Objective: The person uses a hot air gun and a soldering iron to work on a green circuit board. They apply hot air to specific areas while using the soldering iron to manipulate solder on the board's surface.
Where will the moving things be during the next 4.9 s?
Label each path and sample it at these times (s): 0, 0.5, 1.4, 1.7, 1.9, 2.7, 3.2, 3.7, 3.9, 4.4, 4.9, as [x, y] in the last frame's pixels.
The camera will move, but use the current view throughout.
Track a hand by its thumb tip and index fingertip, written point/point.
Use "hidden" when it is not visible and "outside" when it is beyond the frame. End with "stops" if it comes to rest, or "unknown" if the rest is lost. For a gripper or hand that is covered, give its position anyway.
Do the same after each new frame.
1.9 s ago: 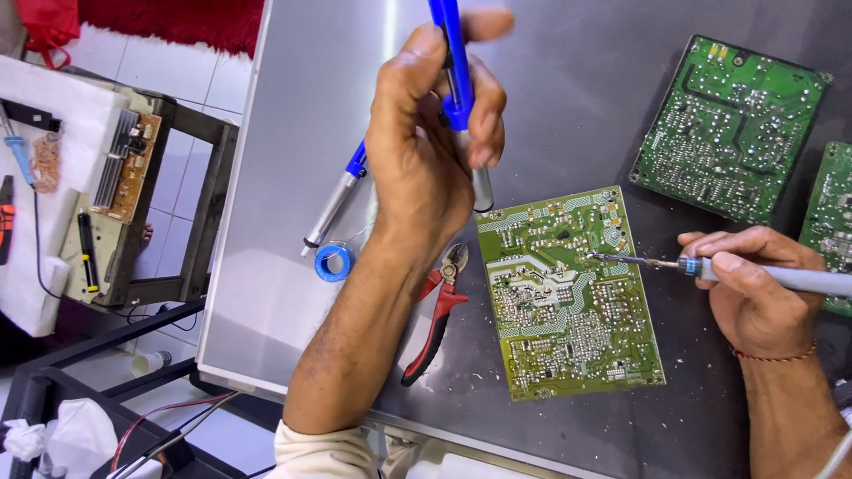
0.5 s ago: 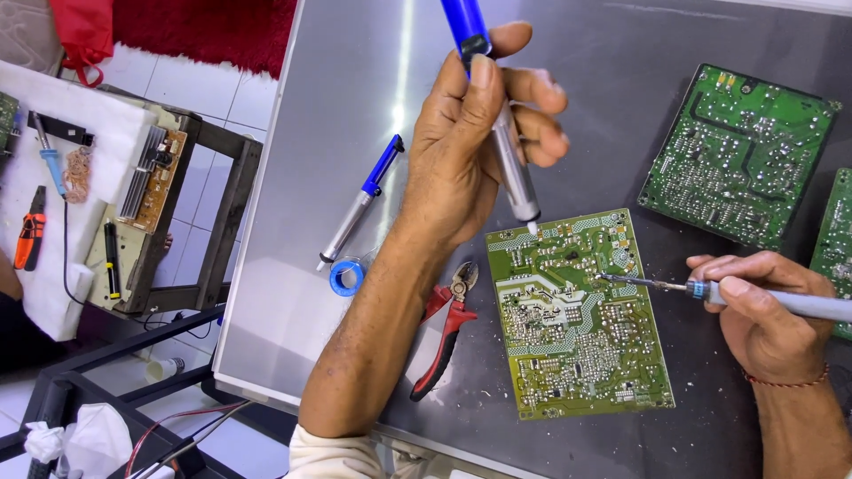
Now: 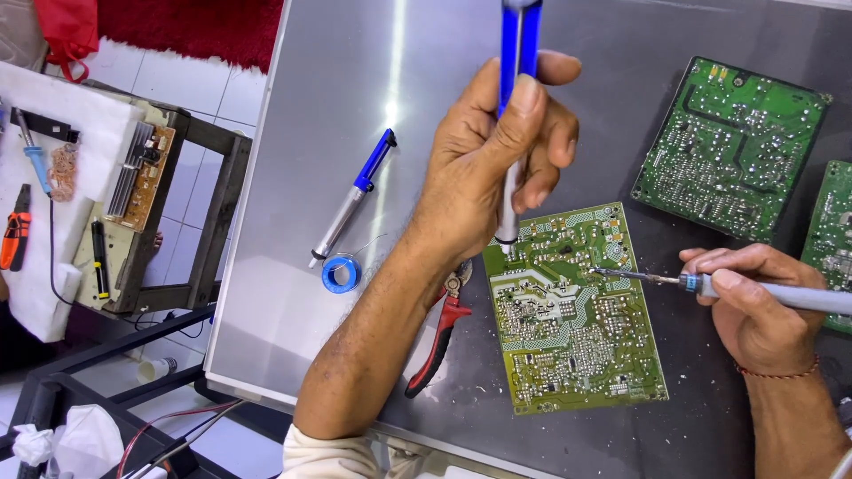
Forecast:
blue and silver desoldering pump: [515, 117] [468, 145] [477, 143] [486, 138] [489, 134] [546, 144] [577, 170] [583, 178] [586, 178] [583, 177] [579, 173]
left hand: [532, 86]/[571, 69] [411, 66]/[491, 160] [457, 63]/[539, 67] [481, 85]/[470, 12] [479, 83]/[492, 24] [589, 126]/[594, 60] [617, 147]/[624, 106] [621, 162]/[620, 120] [621, 163]/[618, 120] [632, 176]/[613, 113] [627, 172]/[611, 111]

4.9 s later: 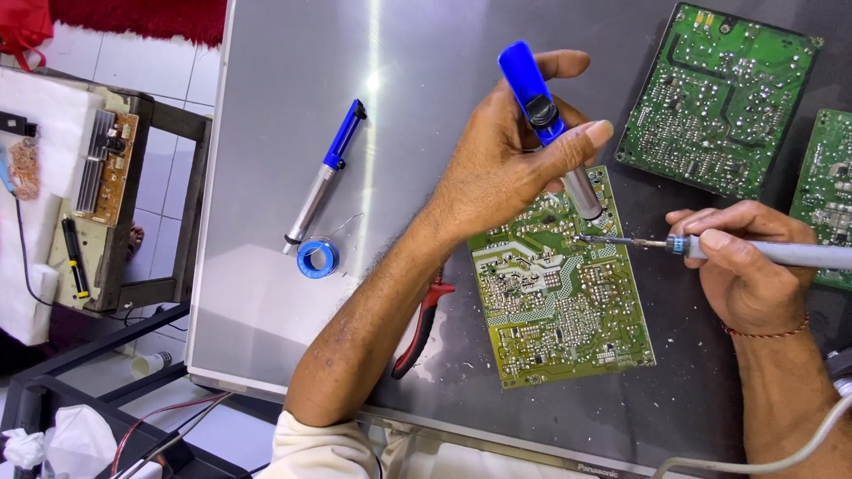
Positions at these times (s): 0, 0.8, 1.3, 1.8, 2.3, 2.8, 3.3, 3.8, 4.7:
blue and silver desoldering pump: [552, 136] [538, 123] [540, 132] [488, 173] [480, 197] [486, 200] [494, 209] [496, 213] [500, 218]
left hand: [603, 130]/[585, 65] [589, 116]/[570, 60] [590, 131]/[576, 80] [532, 164]/[510, 105] [517, 190]/[499, 143] [526, 197]/[506, 145] [535, 208]/[519, 154] [538, 211]/[521, 164] [544, 215]/[528, 170]

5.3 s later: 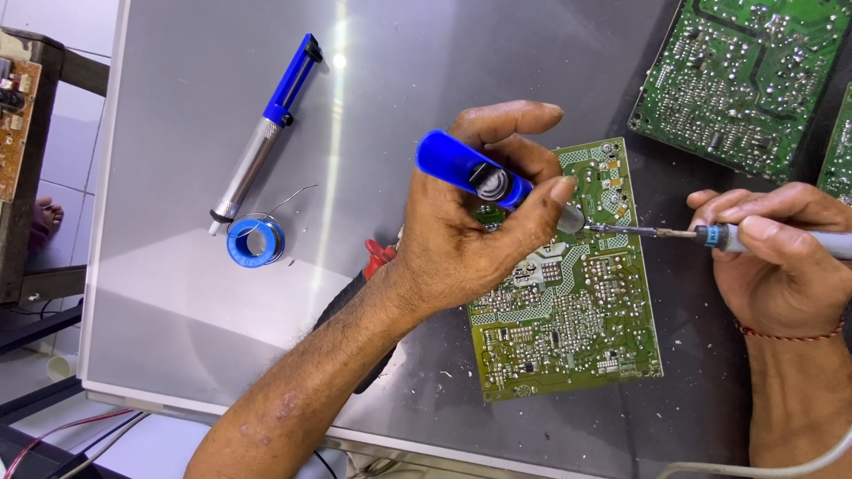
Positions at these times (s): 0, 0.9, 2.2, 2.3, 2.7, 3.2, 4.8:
blue and silver desoldering pump: [507, 189] [507, 190] [509, 190] [509, 191] [487, 171] [498, 179] [508, 187]
left hand: [570, 189]/[554, 118] [565, 189]/[552, 119] [567, 190]/[554, 124] [565, 190]/[554, 124] [539, 161]/[522, 108] [551, 172]/[537, 119] [542, 167]/[527, 132]

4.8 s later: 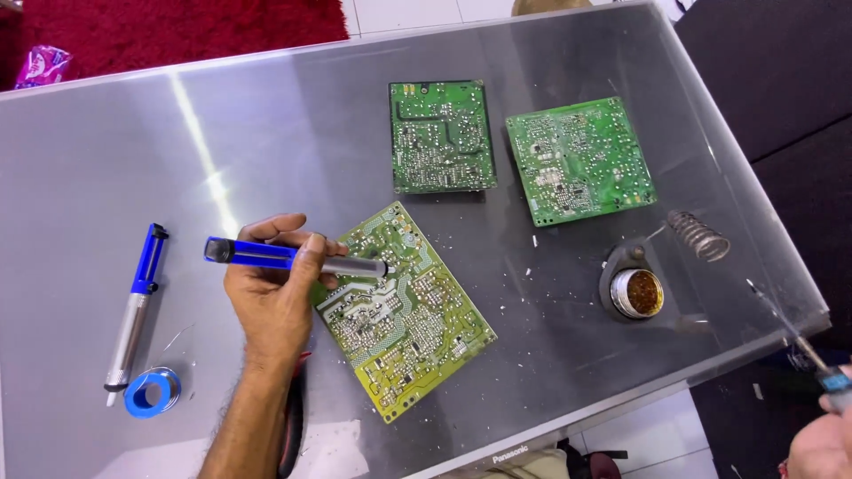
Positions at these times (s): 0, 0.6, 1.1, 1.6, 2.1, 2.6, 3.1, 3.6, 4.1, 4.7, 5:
blue and silver desoldering pump: [304, 261] [305, 263] [244, 329] [286, 478] outside outside outside outside outside outside outside
grey soldering iron with blue collar: hidden [765, 305] [736, 302] [744, 316] [738, 322] stops
left hand: [316, 241]/[300, 225] [319, 242]/[304, 227] [251, 300]/[232, 276] [286, 458]/[261, 423] [337, 477]/[311, 440] outside/[503, 441] outside/[537, 470] outside outside outside outside

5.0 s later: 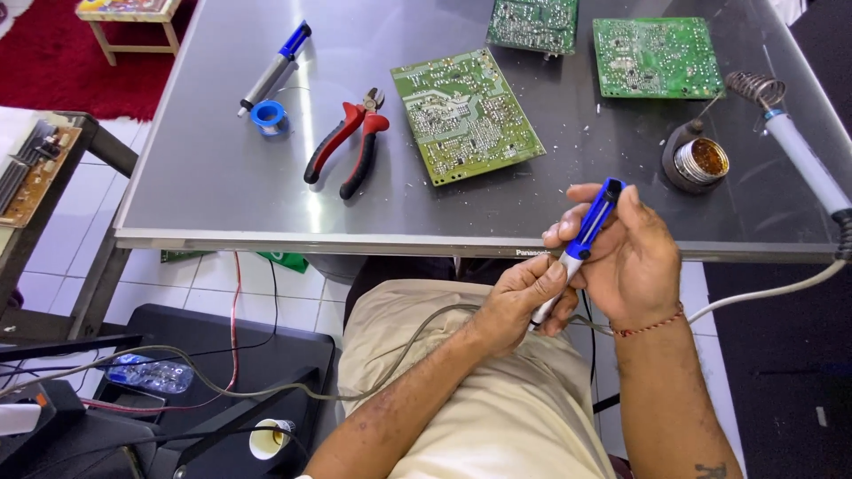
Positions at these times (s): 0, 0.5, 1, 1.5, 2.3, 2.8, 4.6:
blue and silver desoldering pump: [574, 257] [568, 263] [582, 249] [658, 215] [683, 188] [655, 66] outside
left hand: [562, 264]/[575, 286] [561, 277]/[579, 298] [570, 254]/[590, 280] [575, 303]/[583, 305] [598, 322]/[607, 324] [511, 143]/[514, 153] outside
right hand: [638, 192]/[573, 189] [577, 234]/[566, 176] [598, 219]/[590, 156] [692, 177]/[700, 123] [721, 152]/[735, 77] [692, 4]/outside [726, 19]/[652, 96]

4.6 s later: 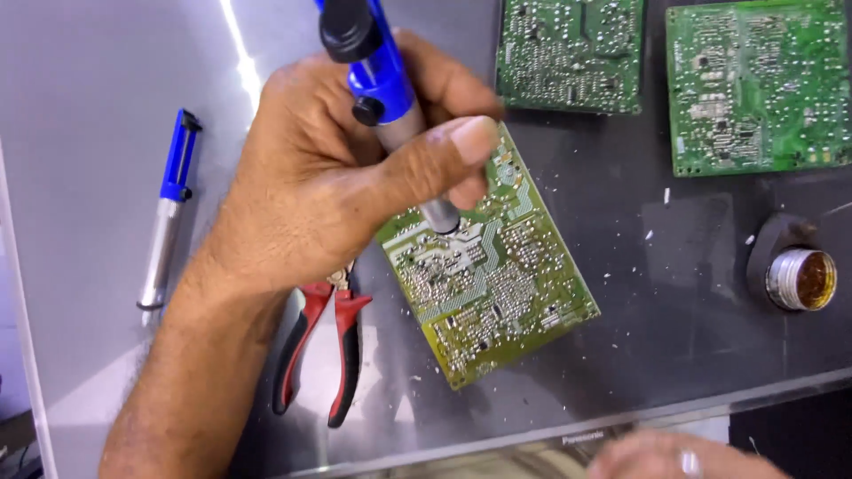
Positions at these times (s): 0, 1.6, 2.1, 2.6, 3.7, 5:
blue and silver desoldering pump: [397, 122] [426, 123] [427, 121] [459, 204] [451, 174] [396, 166]
grey soldering iron with blue collar: hidden hidden [810, 102] outside [502, 113] [653, 203]
left hand: [489, 133]/[495, 139] [489, 137]/[487, 149] [486, 135]/[485, 140] [571, 220]/[593, 131] [533, 161]/[542, 52] [457, 162]/[462, 133]

